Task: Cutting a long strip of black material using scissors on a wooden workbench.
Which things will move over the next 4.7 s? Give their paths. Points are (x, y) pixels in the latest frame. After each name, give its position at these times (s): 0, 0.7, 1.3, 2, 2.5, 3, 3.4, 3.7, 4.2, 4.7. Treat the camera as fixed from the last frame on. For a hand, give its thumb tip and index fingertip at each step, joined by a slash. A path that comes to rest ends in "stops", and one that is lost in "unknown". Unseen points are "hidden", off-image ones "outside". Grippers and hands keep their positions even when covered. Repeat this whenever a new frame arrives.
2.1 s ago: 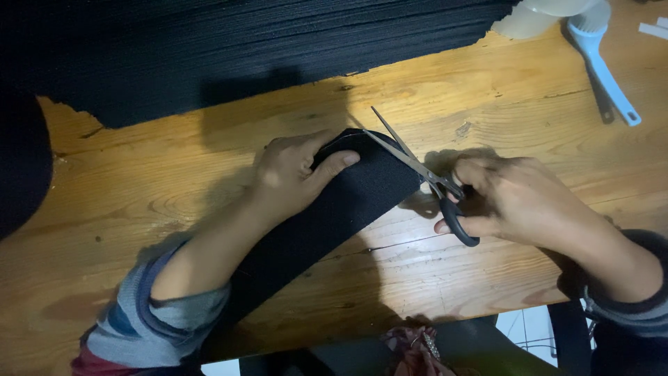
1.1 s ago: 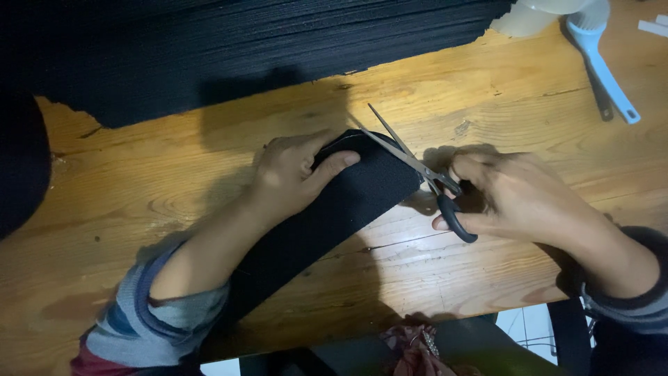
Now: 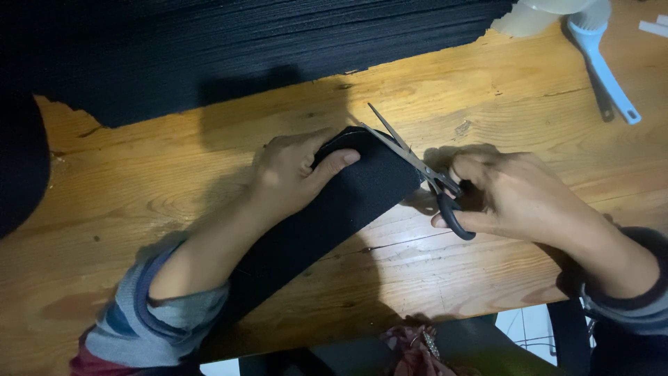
black-handled scissors: (425, 170) (424, 171) (423, 170) (422, 169) (423, 169) (422, 168) (422, 169) (422, 167) (421, 166) (413, 163)
left hand: (349, 154)/(348, 131) (351, 155)/(346, 144) (352, 156)/(349, 135) (351, 159)/(347, 133) (352, 156)/(351, 143) (354, 158)/(353, 152) (355, 158)/(348, 156) (355, 156)/(353, 136) (359, 157)/(357, 146) (369, 166)/(365, 148)
right hand: (438, 225)/(468, 195) (440, 226)/(468, 194) (436, 221)/(475, 195) (435, 224)/(470, 191) (441, 213)/(469, 196) (434, 219)/(466, 191) (437, 221)/(461, 192) (437, 217)/(462, 192) (433, 217)/(456, 188) (433, 203)/(457, 182)

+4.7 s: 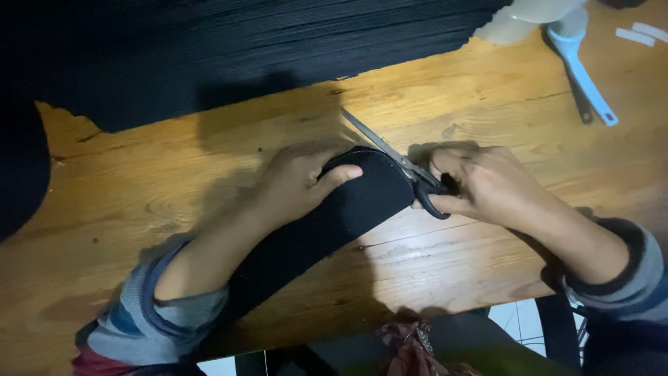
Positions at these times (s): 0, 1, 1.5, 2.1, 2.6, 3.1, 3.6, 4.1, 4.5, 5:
black-handled scissors: (403, 165) (425, 155) (426, 152) (430, 161) (449, 148) (452, 148) (441, 149) (425, 161) (419, 166) (453, 146)
left hand: (360, 168)/(356, 150) (353, 166)/(348, 156) (353, 160)/(353, 150) (352, 159)/(350, 145) (353, 162)/(349, 154) (353, 163)/(347, 161) (352, 164)/(342, 164) (350, 165)/(339, 165) (351, 164)/(346, 157) (352, 164)/(344, 162)
right hand: (422, 203)/(445, 183) (438, 198)/(452, 183) (443, 191)/(455, 179) (444, 214)/(464, 186) (453, 207)/(459, 177) (453, 214)/(461, 174) (445, 205)/(456, 168) (438, 214)/(460, 177) (437, 218)/(454, 175) (505, 170)/(459, 208)

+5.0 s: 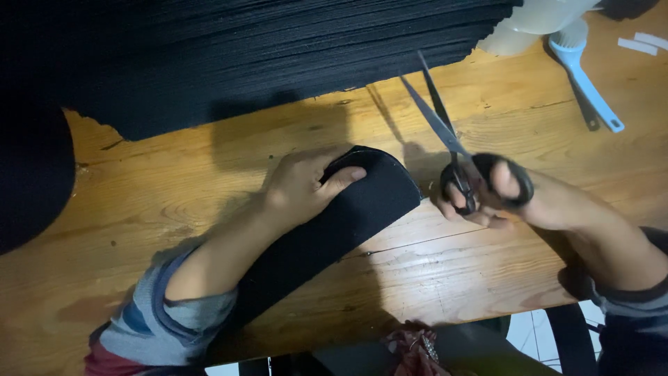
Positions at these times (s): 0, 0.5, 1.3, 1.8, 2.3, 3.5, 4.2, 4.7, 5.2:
black-handled scissors: (456, 149) (437, 144) (433, 183) (424, 184) (439, 183) (431, 177) (429, 192) (440, 148) (427, 152)
left hand: (359, 169)/(352, 168) (359, 170)/(352, 165) (358, 170)/(356, 159) (357, 170)/(360, 150) (358, 170)/(364, 150) (358, 171)/(352, 171) (358, 170)/(359, 161) (363, 166)/(357, 156) (368, 170)/(356, 166)
right hand: (506, 170)/(464, 212) (473, 143)/(447, 192) (448, 237)/(442, 212) (443, 238)/(456, 209) (453, 231)/(452, 214) (446, 219)/(445, 215) (452, 247)/(455, 222) (438, 190)/(443, 191) (410, 196)/(431, 196)

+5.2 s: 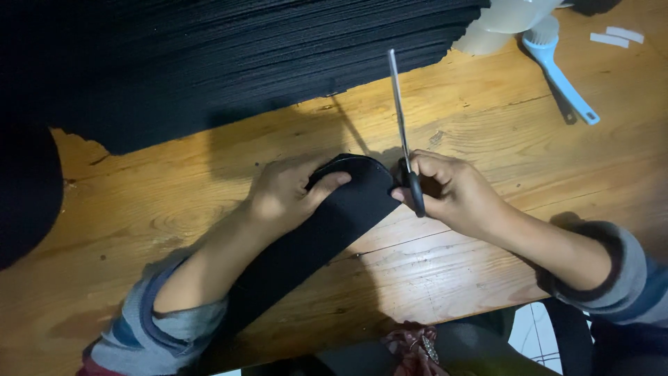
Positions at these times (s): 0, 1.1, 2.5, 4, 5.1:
black-handled scissors: (406, 151) (395, 155) (410, 149) (411, 183) (407, 191)
long strip of black material: (304, 241) (305, 239) (302, 240) (284, 224) (285, 225)
left hand: (348, 172)/(338, 169) (348, 171)/(337, 162) (347, 174)/(339, 161) (318, 153)/(319, 139) (320, 154)/(321, 139)
right hand: (392, 195)/(412, 195) (393, 195)/(412, 193) (410, 200)/(431, 182) (428, 222)/(428, 220) (419, 225)/(426, 230)

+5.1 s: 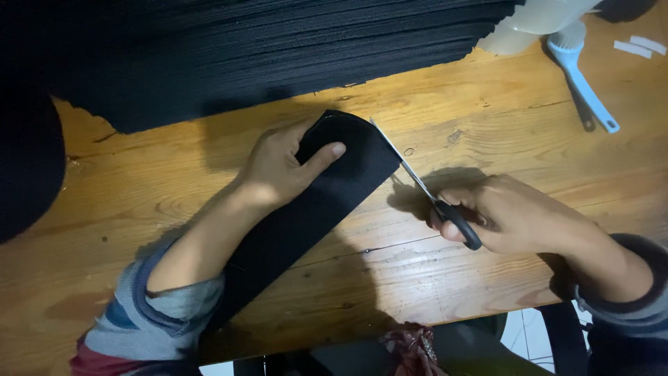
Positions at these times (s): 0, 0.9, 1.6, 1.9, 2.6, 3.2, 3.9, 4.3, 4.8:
left hand: (338, 146)/(338, 131) (339, 146)/(339, 128) (338, 145)/(337, 132) (339, 147)/(338, 121) (340, 147)/(337, 128) (340, 146)/(333, 144) (339, 146)/(337, 135) stops
right hand: (435, 224)/(442, 230) (432, 223)/(441, 229) (441, 221)/(404, 201) (435, 223)/(411, 211) (435, 225)/(404, 202) (434, 222)/(405, 206) (435, 223)/(443, 230) (435, 222)/(403, 203) (433, 218)/(405, 203)

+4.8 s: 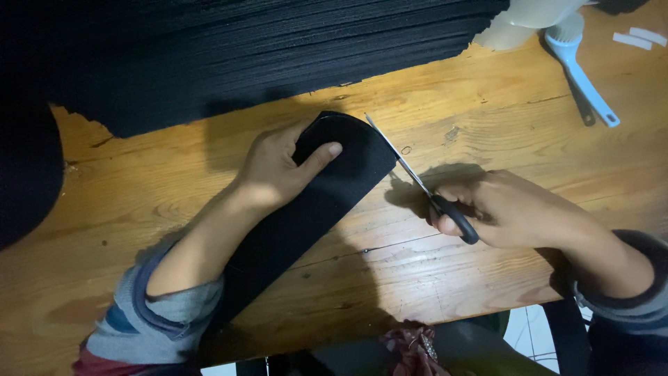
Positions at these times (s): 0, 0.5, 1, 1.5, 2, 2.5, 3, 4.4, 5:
right hand: (430, 218)/(402, 203) (432, 220)/(434, 223) (435, 220)/(439, 225) (437, 232)/(456, 220) (428, 229)/(427, 203) (429, 229)/(445, 209) (425, 229)/(444, 205) (438, 227)/(449, 203) (443, 233)/(458, 215)

